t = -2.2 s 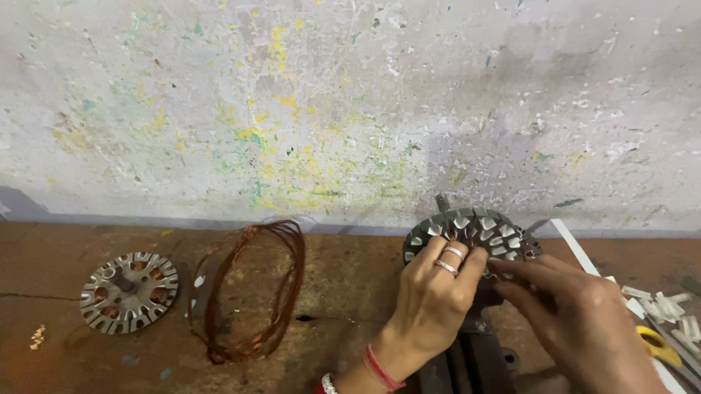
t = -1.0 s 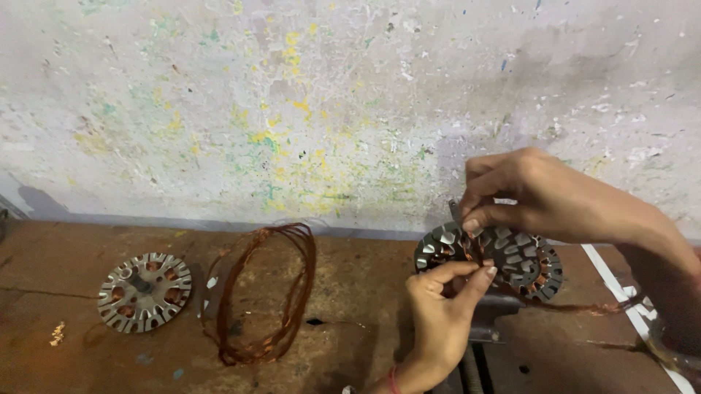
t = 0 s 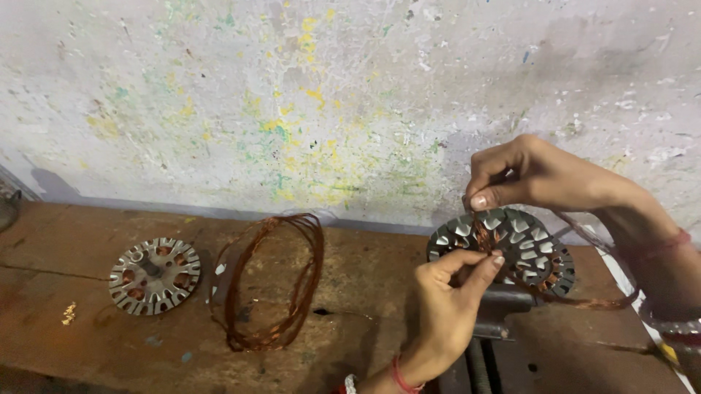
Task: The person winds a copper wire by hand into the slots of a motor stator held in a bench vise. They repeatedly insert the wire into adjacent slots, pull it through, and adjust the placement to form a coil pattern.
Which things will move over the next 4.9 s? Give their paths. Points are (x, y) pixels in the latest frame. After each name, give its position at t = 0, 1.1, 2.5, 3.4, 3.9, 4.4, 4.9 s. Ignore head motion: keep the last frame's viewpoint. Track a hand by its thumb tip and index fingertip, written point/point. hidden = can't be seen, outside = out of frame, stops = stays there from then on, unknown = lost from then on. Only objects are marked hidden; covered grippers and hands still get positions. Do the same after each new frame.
copper wire bundle being wound: (553, 300) (558, 293) (560, 288) (559, 289) (554, 280) (555, 288) (554, 296)
left hand: (499, 259)/(502, 261) (483, 249)/(499, 263) (471, 279)/(457, 273) (496, 237)/(479, 190) (493, 248)/(483, 207) (479, 210)/(488, 195) (481, 181)/(487, 197)
right hand: (478, 208)/(469, 208) (473, 207)/(468, 212) (479, 205)/(476, 214) (485, 208)/(478, 211) (482, 210)/(475, 210) (490, 198)/(485, 196) (504, 197)/(507, 189)

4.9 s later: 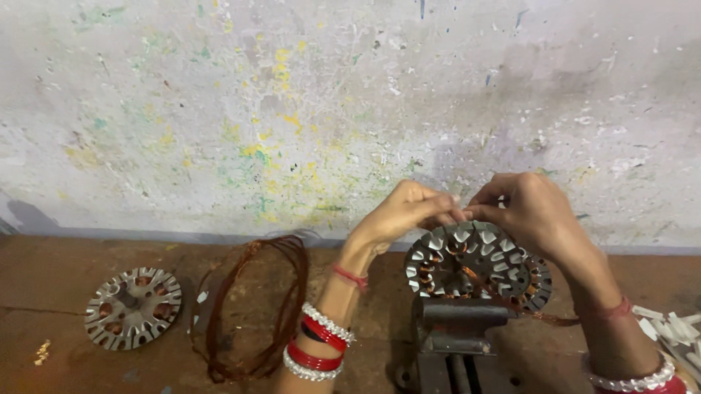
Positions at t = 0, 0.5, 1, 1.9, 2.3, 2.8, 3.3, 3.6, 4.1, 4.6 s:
copper wire bundle being wound: (526, 311) (528, 308) (532, 305) (525, 304) (516, 307) (524, 332) (485, 275) stops
dark metal bench vise: (458, 359) (458, 359) (458, 359) (458, 359) (458, 359) (458, 359) (462, 363) (461, 362) (445, 328) (443, 314)
stator with white slot insulation: (466, 262) (466, 262) (466, 262) (466, 262) (466, 262) (466, 262) (466, 265) (466, 265) (445, 234) (442, 220)
left hand: (452, 202)/(459, 217) (447, 210)/(457, 205) (454, 224)/(462, 208) (457, 225)/(466, 216) (436, 218)/(448, 208) (431, 288)/(431, 236) (458, 338)/(437, 265) (455, 336)/(440, 278) (436, 295)/(426, 251) (432, 286)/(419, 223)
right hand: (475, 216)/(478, 208) (481, 214)/(485, 212) (470, 215)/(475, 210) (484, 216)/(489, 209) (487, 214)/(497, 203) (516, 230)/(511, 218) (488, 330)/(508, 266) (481, 335)/(499, 297) (459, 295)/(473, 265) (453, 282)/(473, 235)

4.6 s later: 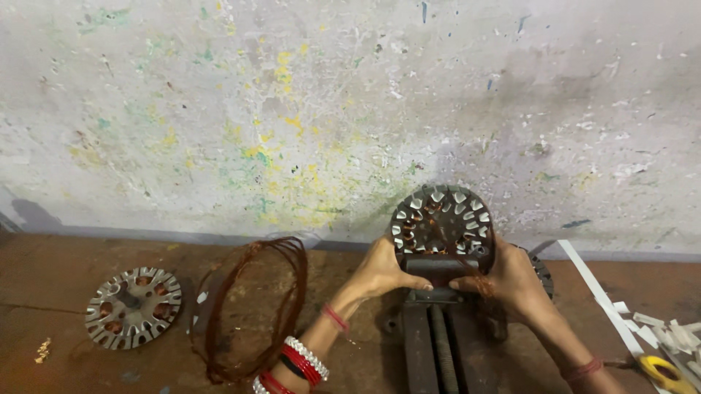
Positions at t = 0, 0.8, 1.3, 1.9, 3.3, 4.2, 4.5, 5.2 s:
copper wire bundle being wound: (478, 276) (478, 276) (478, 276) (485, 230) (470, 222) (478, 228) (474, 229) (480, 227)
left hand: (430, 289)/(418, 226) (426, 279)/(418, 243) (383, 190)/(394, 177) (423, 178)/(434, 176) (424, 176)/(440, 177) (429, 186)/(438, 182) (418, 185)/(415, 174) (432, 179)/(442, 176)
right hand: (452, 285)/(473, 239) (452, 278)/(471, 231) (484, 265)/(521, 194) (464, 175)/(463, 199) (457, 154)/(451, 149) (455, 162)/(451, 156) (458, 165)/(456, 157) (465, 171)/(461, 163)

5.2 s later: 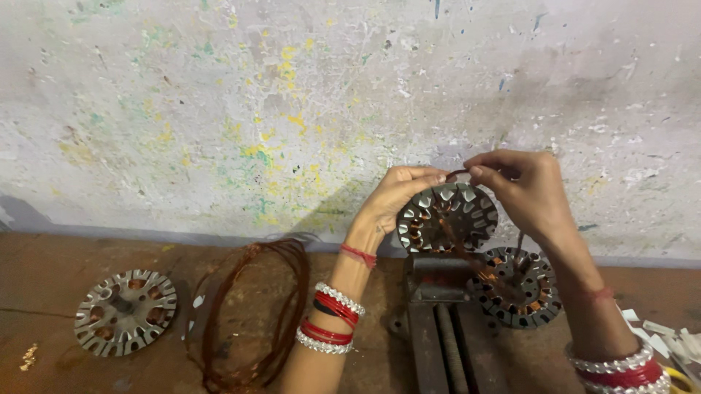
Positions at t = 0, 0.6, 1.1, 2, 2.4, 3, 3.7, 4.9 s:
copper wire bundle being wound: (519, 238) (517, 227) (513, 222) (516, 225) (521, 224) stops
right hand: (476, 173)/(472, 165) (562, 229)/(549, 211) (518, 291)/(522, 276) (528, 290)/(522, 279) (542, 295)/(524, 263) (551, 296)/(541, 272) (566, 272)/(563, 277) (574, 276)/(573, 272)

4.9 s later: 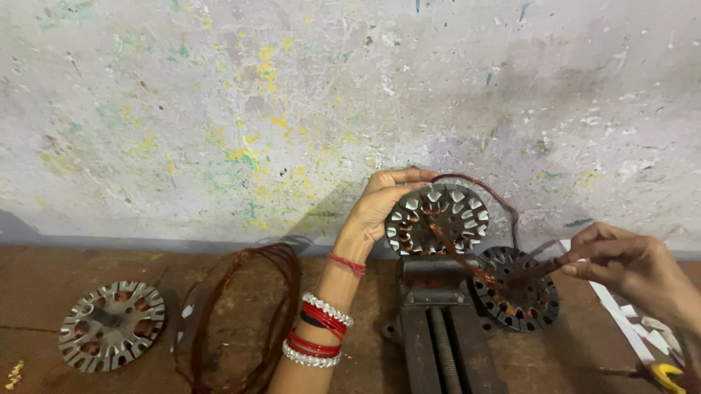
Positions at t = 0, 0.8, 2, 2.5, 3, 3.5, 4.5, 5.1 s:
copper wire bundle being wound: (514, 219) (508, 221) (515, 216) (512, 216) (514, 210) (518, 214) (503, 217) (514, 181)
dark stator with upright shaft: (514, 289) (514, 289) (516, 290) (516, 289) (554, 282) (587, 288) (632, 286) (632, 286)
right hand: (571, 272)/(569, 268) (556, 283)/(560, 279) (551, 279)/(532, 263) (521, 289)/(514, 274) (553, 282)/(555, 273) (583, 284)/(599, 276) (621, 174)/(624, 160) (491, 148)/(490, 155)

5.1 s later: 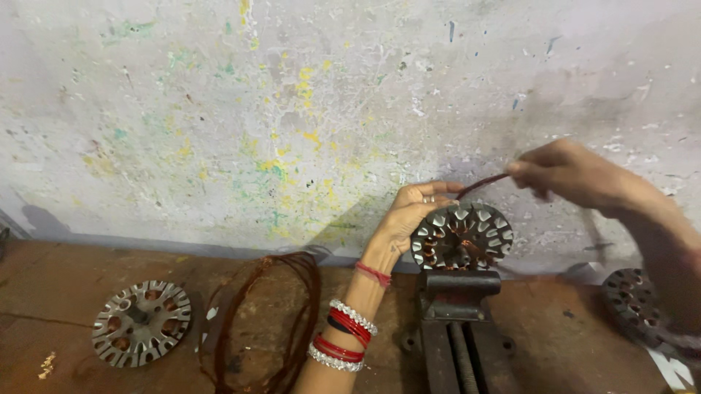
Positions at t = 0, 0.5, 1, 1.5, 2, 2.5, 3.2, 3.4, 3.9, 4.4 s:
copper wire bundle being wound: (537, 202) (567, 208) (582, 215) (536, 232) (542, 213) (557, 205) (515, 265) (500, 282) (506, 285) (500, 281)
right hand: (516, 170)/(512, 176) (622, 222)/(633, 247) (647, 261)/(649, 262) (626, 228)/(643, 179) (525, 229)/(509, 199) (508, 183)/(512, 189) (499, 215)/(504, 220) (488, 223)/(493, 231) (479, 214)/(483, 207) (477, 217)/(483, 214)

